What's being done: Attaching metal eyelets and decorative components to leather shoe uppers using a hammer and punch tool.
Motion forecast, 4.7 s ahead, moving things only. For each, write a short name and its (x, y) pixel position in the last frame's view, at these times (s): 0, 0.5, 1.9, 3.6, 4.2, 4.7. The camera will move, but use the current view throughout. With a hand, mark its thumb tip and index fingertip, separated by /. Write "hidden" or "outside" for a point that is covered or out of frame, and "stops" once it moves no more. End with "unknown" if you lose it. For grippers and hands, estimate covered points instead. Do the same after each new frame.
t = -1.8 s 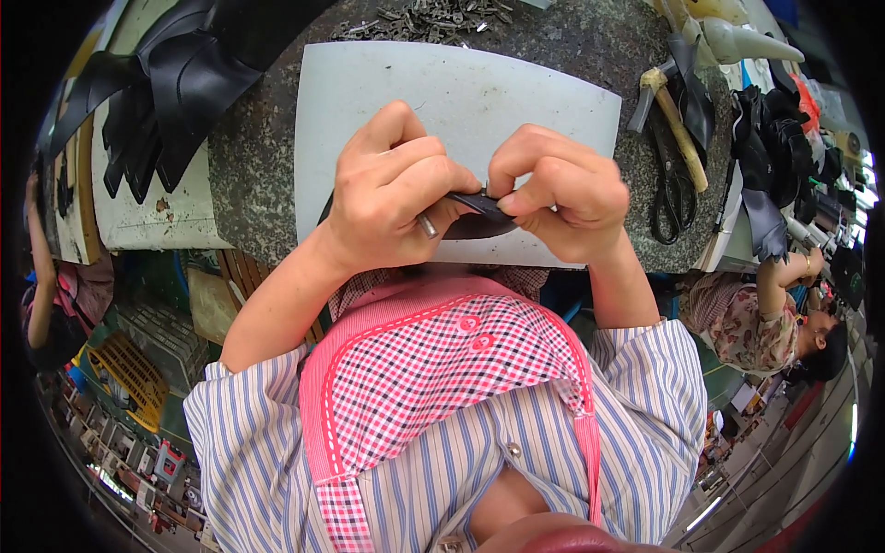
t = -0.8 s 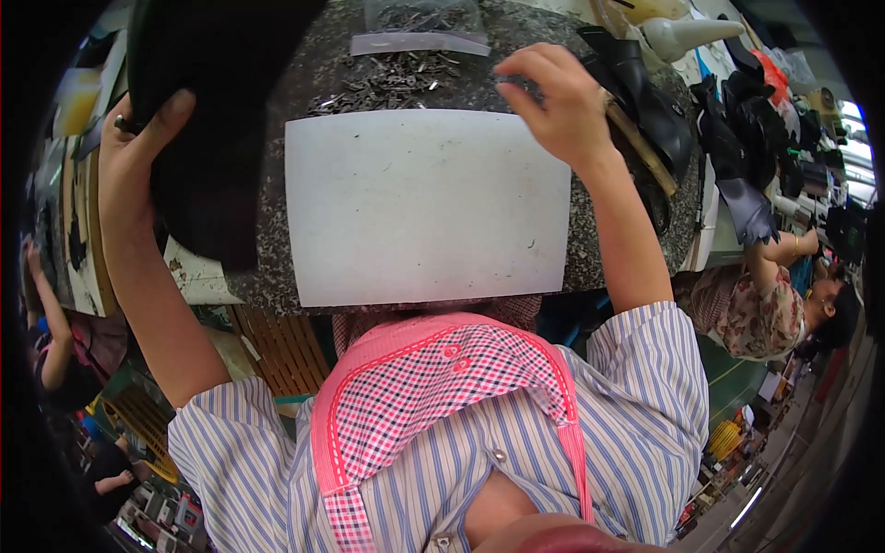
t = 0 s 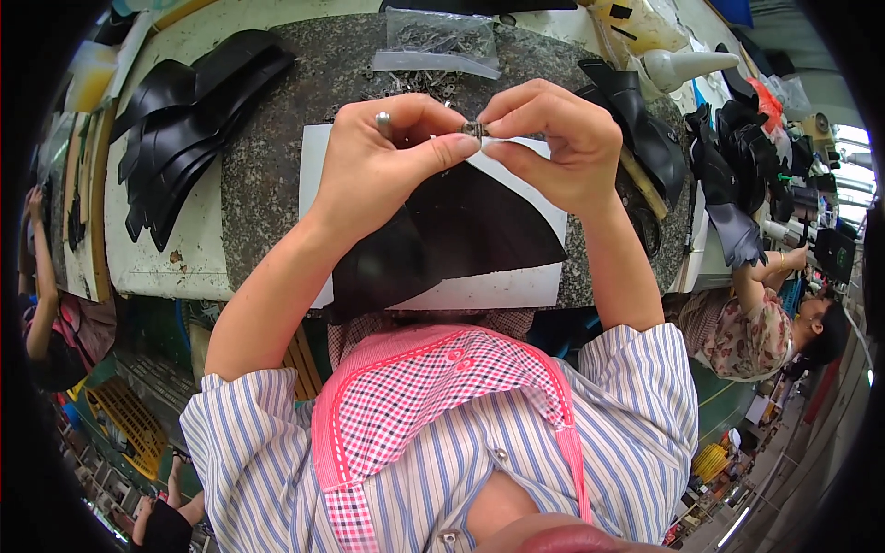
metal punch rod: (383, 123) (392, 146) (449, 205) (456, 276) (432, 270) hidden
black leather shoe upper: (442, 242) (442, 242) (437, 269) (414, 253) (444, 263) (664, 130)
small pronged metal ornament: (473, 130) (464, 206) (482, 205) (478, 220) (472, 239) hidden
left hand: (474, 142)/(469, 138) (442, 181)/(449, 190) (452, 234)/(447, 181) (446, 241)/(458, 221) (447, 244)/(455, 235) (224, 72)/(209, 31)
right hand: (493, 141)/(503, 134) (470, 209)/(451, 191) (486, 208)/(490, 197) (483, 240)/(493, 232) (485, 253)/(499, 241) (711, 133)/(716, 132)

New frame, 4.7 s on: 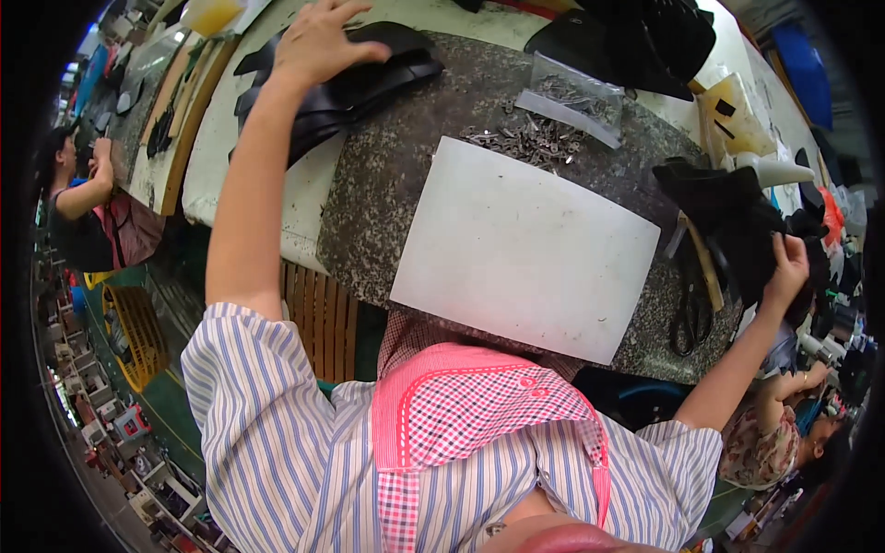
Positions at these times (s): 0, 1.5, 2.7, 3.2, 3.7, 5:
metal punch rod: hidden (525, 175) (510, 238) (467, 168) (428, 110) (492, 217)
black leather shoe upper: (740, 228) (710, 230) stops
black leather shoe upper: hidden (410, 123) (410, 123) (445, 127) (451, 135) (481, 271)
stack of black leather uppers: (332, 94) (362, 143) stops
small pronged metal ornament: hidden (572, 208) (557, 272) (528, 215) (519, 192) (531, 225)
left hand: (371, 50)/(365, 6) (566, 201)/(564, 193) (557, 273)/(562, 266) (481, 108)/(460, 69) (454, 116)/(441, 82) (512, 244)/(507, 213)
right hand: (779, 239)/(783, 239) (579, 207)/(582, 201) (547, 278)/(561, 269) (539, 224)/(542, 215) (524, 203)/(533, 193) (536, 230)/(553, 220)

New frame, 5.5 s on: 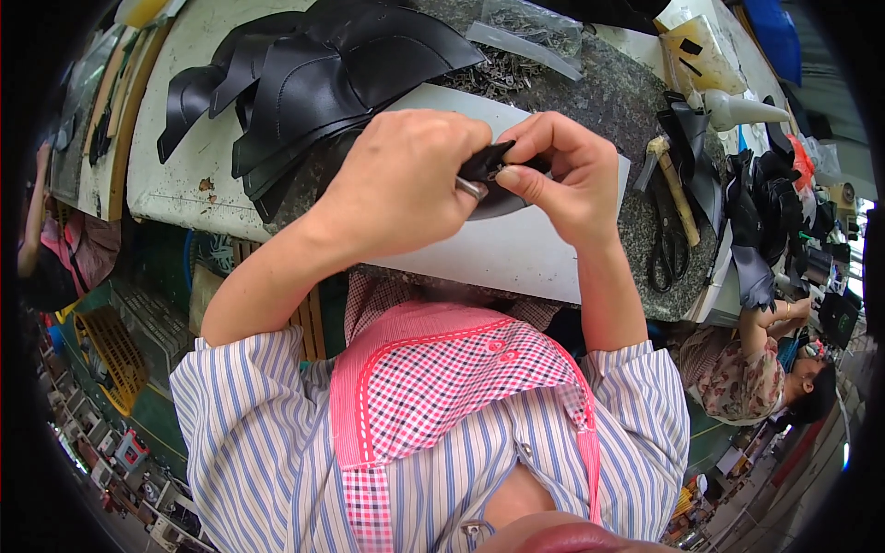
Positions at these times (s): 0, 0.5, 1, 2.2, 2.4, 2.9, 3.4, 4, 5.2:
metal punch rod: (470, 188) (467, 202) (465, 231) (355, 56) (345, 64) (318, 88) (347, 144) (459, 236) (507, 188)
black leather shoe upper: (491, 187) (495, 203) (494, 209) (727, 153) (694, 145) (607, 104) (603, 106) (737, 175) (705, 168)
black leather shoe upper: hidden hidden hidden (411, 59) (369, 66) (354, 44) (378, 51) (460, 142) (509, 186)
left hand: (468, 192)/(471, 159) (485, 208)/(471, 171) (478, 196)/(477, 188) (393, 59)/(384, 19) (347, 130)/(364, 45) (330, 73)/(348, 35) (353, 111)/(384, 72) (438, 197)/(480, 169) (525, 183)/(538, 144)
right hand: (503, 173)/(516, 156) (511, 190)/(518, 170) (510, 189)/(525, 179) (778, 188)/(783, 190) (722, 163)/(729, 163) (633, 106)/(646, 96) (610, 68)/(621, 50) (755, 157)/(767, 141) (529, 90)/(534, 73)

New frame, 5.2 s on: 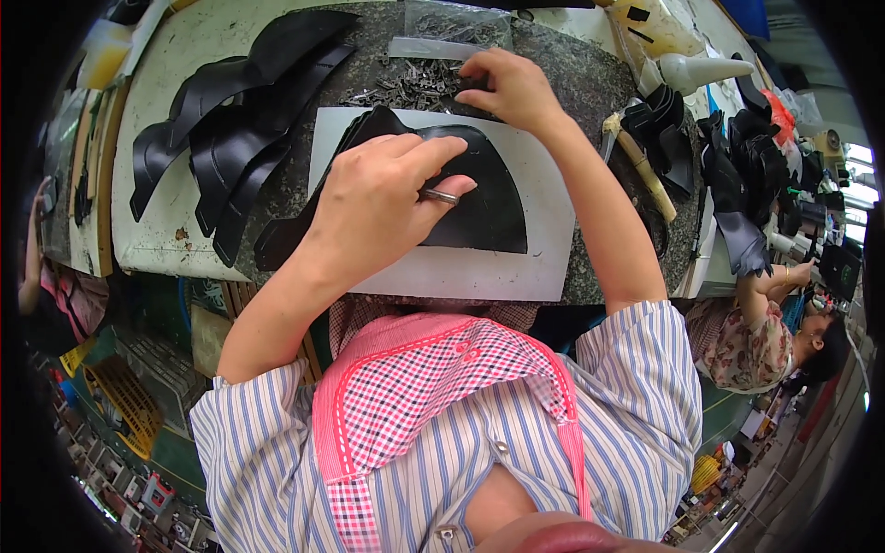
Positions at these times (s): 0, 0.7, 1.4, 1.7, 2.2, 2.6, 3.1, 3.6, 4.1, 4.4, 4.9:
metal punch rod: (440, 196) (405, 150) (417, 207) (473, 152) (447, 167) (436, 149) (439, 156) (459, 193) (445, 240) (434, 234) (440, 210)
black leather shoe upper: (442, 194) (431, 212) (431, 212) (431, 212) (445, 212) (431, 221) (429, 223) (449, 227) (462, 233) (464, 243) (564, 108)
small pronged metal ornament: hidden (473, 165) (472, 233) (503, 169) (471, 175) (468, 182) (470, 186) (476, 193) (473, 189) hidden hidden
left hand: (459, 187)/(464, 146) (466, 170)/(459, 170) (470, 227)/(476, 220) (473, 167)/(468, 130) (440, 178)/(448, 141) (448, 185)/(443, 172) (456, 195)/(445, 171) (455, 199)/(466, 183) (444, 208)/(464, 200) (441, 213)/(456, 205) (471, 153)/(449, 84)
right hand: (469, 90)/(472, 73) (478, 172)/(481, 154) (467, 235)/(479, 224) (499, 178)/(503, 169) (478, 181)/(485, 171) (475, 189)/(484, 177) (475, 194)/(484, 183) (477, 205)/(488, 187) (478, 208)/(496, 200) (489, 217)/(503, 216) (661, 157)/(694, 153)

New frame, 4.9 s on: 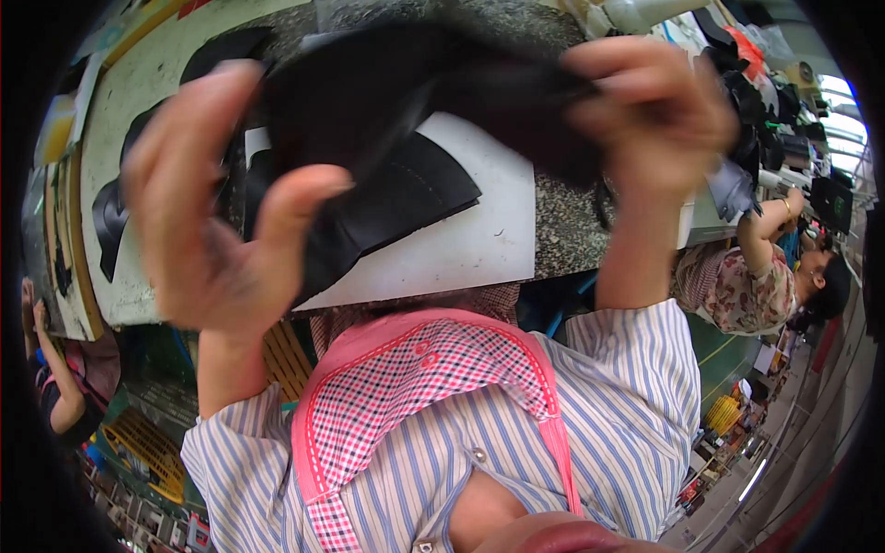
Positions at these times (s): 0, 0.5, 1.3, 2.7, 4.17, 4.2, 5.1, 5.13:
metal punch rod: (378, 217) (382, 192) (353, 202) (340, 169) (362, 145) (367, 139) (364, 114) (365, 117)
black leather shoe upper: (436, 83) (629, 85) (588, 42) stops
black leather shoe upper: (373, 200) (392, 189) (398, 193) (381, 223) (382, 201) (386, 194) (378, 200) (379, 200)
small pronged metal ornament: hidden hidden hidden (421, 181) (413, 103) (412, 99) (403, 129) (404, 129)
left hand: (366, 162)/(313, 94) (394, 208)/(388, 145) (408, 186)/(387, 136) (411, 200)/(407, 136) (386, 165)/(353, 118) (382, 164)/(347, 116) (378, 151)/(368, 117) (379, 151)/(369, 117)
right hand: (616, 108)/(656, 97) (627, 38)/(637, 19) (434, 70)/(436, 58) (425, 184)/(424, 158) (425, 126)/(420, 114) (420, 114)/(414, 101) (413, 134)/(418, 120) (413, 134)/(418, 120)

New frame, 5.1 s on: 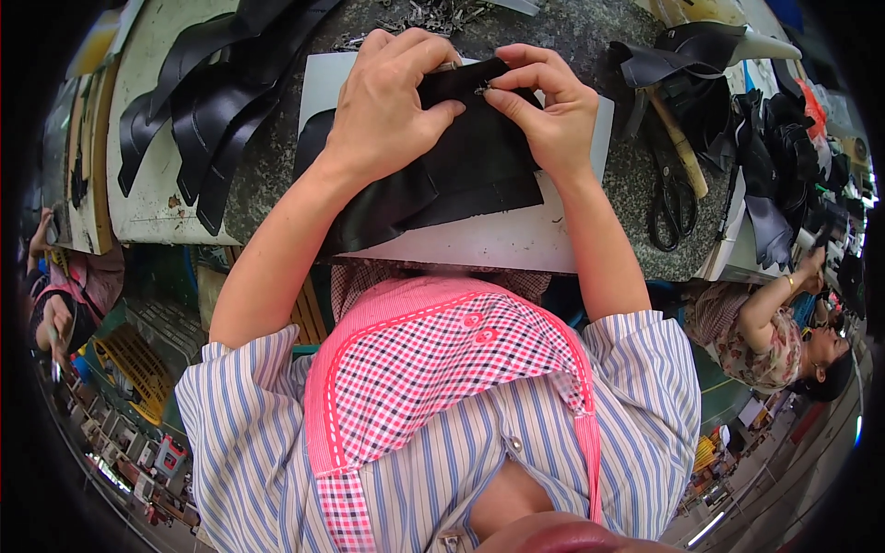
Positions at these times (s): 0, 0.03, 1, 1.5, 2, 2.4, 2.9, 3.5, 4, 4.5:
metal punch rod: (448, 65) (449, 68) (468, 106) (463, 169) (270, 45) (380, 60) (430, 74) (399, 44) (412, 78) (440, 108)
black leather shoe upper: (442, 152) (443, 152) (451, 175) (496, 179) (658, 23) (665, 32) stops
black leather shoe upper: hidden hidden (465, 219) (465, 219) (465, 219) (408, 191) (425, 181) stops
small pronged metal ornament: (483, 90) (483, 90) (498, 117) hidden hidden hidden hidden hidden hidden hidden
small pronged metal ornament: hidden hidden hidden hidden hidden hidden (502, 34) (497, 63) (485, 111) (482, 148)
left hand: (454, 104)/(452, 68) (455, 105)/(453, 69) (475, 127)/(484, 102) (464, 148)/(491, 139) outside (439, 193)/(458, 145) (464, 72)/(456, 46) (478, 55)/(475, 67) (467, 77)/(483, 92) (477, 134)/(496, 125)
right hand: (491, 97)/(500, 84) (491, 97)/(500, 85) (510, 120)/(519, 100) (536, 164)/(553, 158) (722, 10)/outside (493, 22)/(493, 1) (509, 37)/(504, 26) (499, 77)/(508, 56) (499, 112)/(507, 101) (482, 150)/(493, 130)

